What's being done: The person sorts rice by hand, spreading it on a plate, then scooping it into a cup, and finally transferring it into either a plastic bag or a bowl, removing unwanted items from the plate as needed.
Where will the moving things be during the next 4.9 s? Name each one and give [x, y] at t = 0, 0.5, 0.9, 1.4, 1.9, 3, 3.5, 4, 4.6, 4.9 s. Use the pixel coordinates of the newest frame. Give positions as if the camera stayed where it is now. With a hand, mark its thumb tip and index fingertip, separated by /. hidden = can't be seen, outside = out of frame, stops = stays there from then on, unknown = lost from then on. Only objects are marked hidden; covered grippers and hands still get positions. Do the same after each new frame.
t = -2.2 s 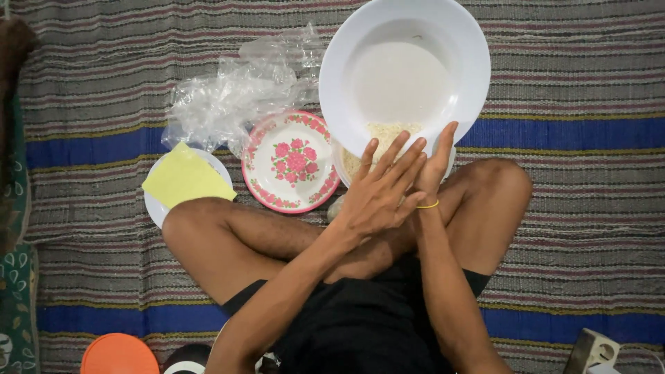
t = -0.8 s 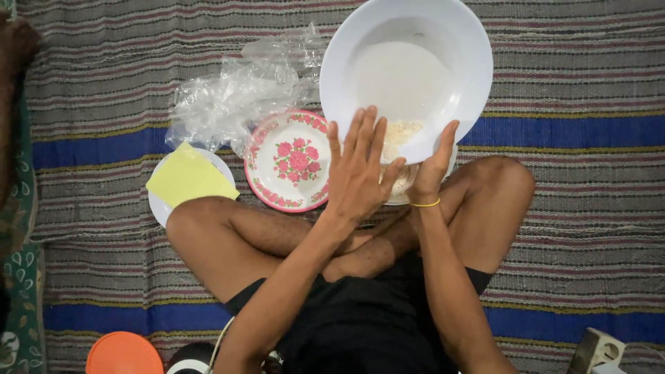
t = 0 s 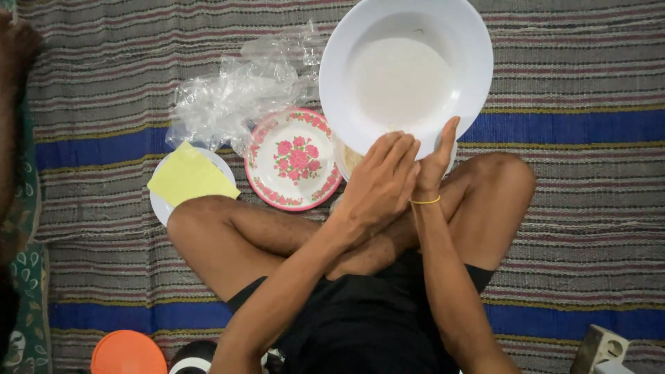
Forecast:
left hand: [421, 168]/[420, 139] [419, 185]/[403, 138] [432, 190]/[423, 143] [434, 162]/[423, 123] [413, 162]/[402, 132] [415, 167]/[409, 133] [423, 179]/[422, 143] [405, 190]/[407, 156] [381, 181]/[391, 182] [401, 192]/[361, 150]
right hand: [456, 126]/[434, 103] [457, 114]/[465, 95] [457, 128]/[434, 104] [455, 127]/[433, 107] [458, 125]/[439, 101] [458, 125]/[440, 100] [457, 122]/[447, 100] [459, 123]/[446, 102] [452, 123]/[430, 98] [453, 121]/[437, 103]

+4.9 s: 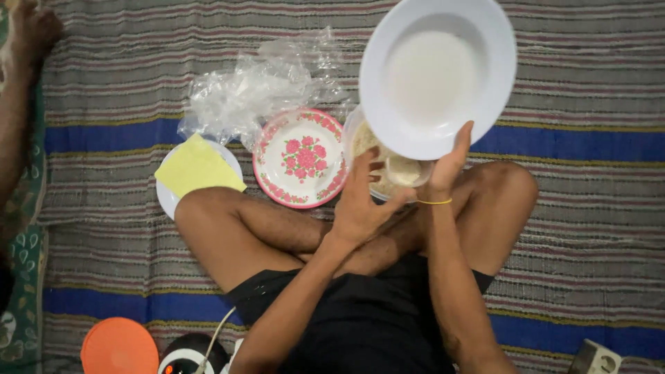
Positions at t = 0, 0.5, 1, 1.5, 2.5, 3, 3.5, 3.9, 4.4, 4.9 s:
large white deep plate: [437, 75] [441, 87] [393, 136] [386, 134] [380, 138] stops
clear plastic cup of rice: [405, 169] [384, 190] [290, 213] [286, 215] [311, 220] [338, 219] [337, 220] [340, 222] stops
small white plate with yellow paper: [199, 181] [199, 181] [199, 181] [199, 181] [199, 181] [197, 185] [204, 183] [181, 188] [145, 142] [238, 94]
left hand: [415, 193]/[377, 150] [398, 217]/[378, 167] [321, 225]/[285, 186] [320, 224]/[290, 193] [331, 247]/[306, 199] [159, 208]/[154, 210] [181, 223]/[178, 219] [166, 235]/[160, 226] [123, 194]/[108, 184] [192, 117]/[193, 107]
right hand: [471, 126]/[455, 108] [466, 131]/[454, 122] [431, 159]/[423, 161] [426, 161]/[418, 187] [328, 254]/[335, 206] [343, 242]/[349, 205] [344, 244]/[347, 210] [347, 248]/[350, 213] stops

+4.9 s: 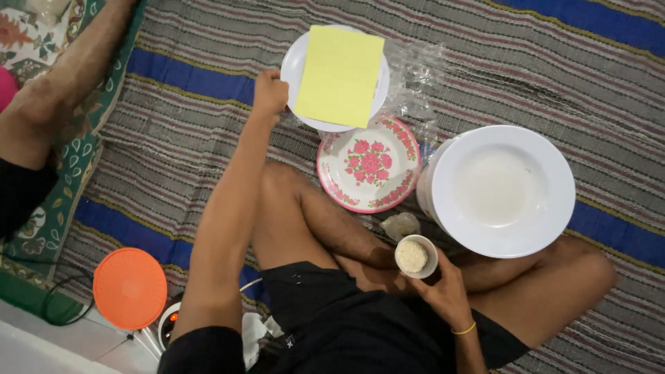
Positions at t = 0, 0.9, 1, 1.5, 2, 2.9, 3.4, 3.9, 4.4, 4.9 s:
small clear plastic bag: hidden [405, 57] [405, 57] [405, 57] [405, 57] [405, 57] [403, 55] [469, 42] [384, 190] [395, 198]
left hand: [283, 87]/[286, 77] [295, 95]/[289, 86] [291, 101]/[288, 88] [286, 94]/[271, 80] [354, 149]/[351, 122] [398, 131]/[396, 118] [442, 97]/[429, 83] [460, 69]/[462, 41] [353, 139]/[351, 127] [359, 147]/[354, 139]
right hand: [405, 278]/[421, 244] [407, 285]/[417, 245] [406, 285]/[417, 246] [405, 285]/[418, 245] [405, 284]/[417, 245] [407, 285]/[417, 246] [409, 287]/[416, 249] [405, 279]/[414, 243] [386, 284]/[411, 244] [387, 290]/[413, 242]

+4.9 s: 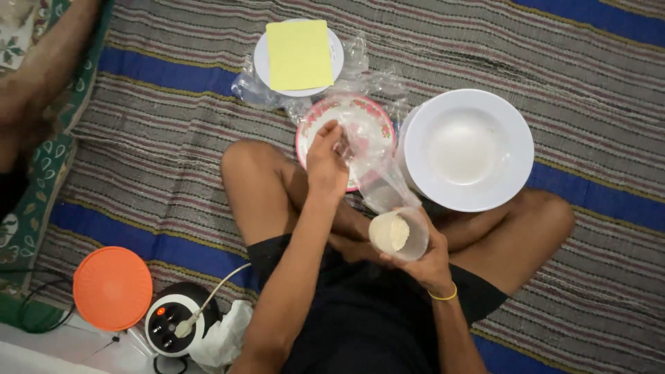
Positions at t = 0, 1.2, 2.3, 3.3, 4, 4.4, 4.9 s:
clear plastic cup of rice: [399, 235] [360, 214] [366, 234] [365, 240] [358, 233] [361, 216] [361, 212]
small clear plastic bag: [376, 175] [380, 185] [394, 198] stops
left hand: [337, 127]/[332, 121] [354, 211]/[355, 193] [375, 218]/[383, 211] [363, 217]/[378, 218] [348, 210]/[367, 210] [347, 193]/[360, 188] [372, 211]/[364, 189]
right hand: [375, 258]/[396, 211] [390, 225]/[404, 205] [401, 213]/[399, 201] [395, 212]/[405, 213] [400, 222]/[389, 198] [386, 211]/[400, 194] [376, 215]/[397, 197]

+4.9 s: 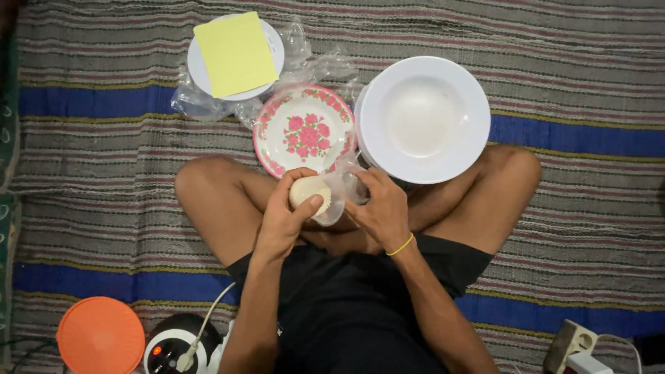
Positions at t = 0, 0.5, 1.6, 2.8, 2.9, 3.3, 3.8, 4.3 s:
clear plastic cup of rice: [316, 199] [302, 181] [296, 174] [290, 175] [292, 177] [295, 174] [300, 171] [298, 166]
small clear plastic bag: [348, 179] [335, 160] [317, 136] [315, 142] [316, 142] [318, 140] [320, 142] [315, 139]
left hand: [324, 197]/[315, 174] [296, 183]/[295, 158] [310, 188]/[305, 150] [309, 194]/[294, 151] [311, 197]/[297, 153] [318, 192]/[298, 147] [324, 187]/[302, 146] [324, 180]/[298, 144]
right hand: [333, 198]/[351, 174] [334, 165]/[320, 155] [315, 162]/[310, 142] [323, 154]/[308, 159] [325, 154]/[307, 157] [328, 155]/[304, 157] [326, 157]/[306, 152] [319, 158]/[314, 147]

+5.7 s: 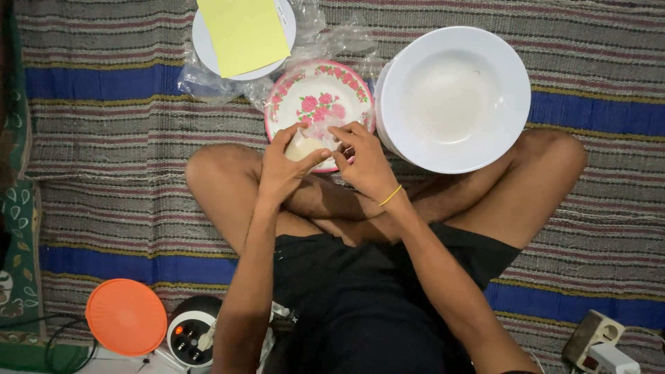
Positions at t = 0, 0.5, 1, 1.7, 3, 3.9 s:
clear plastic cup of rice: [309, 146] [309, 141] [310, 140] [306, 138] [309, 138] [306, 133]
left hand: [332, 151]/[306, 123] [334, 150]/[308, 120] [332, 152]/[311, 118] [330, 147]/[307, 117] [332, 155]/[313, 115] [328, 141]/[311, 110]

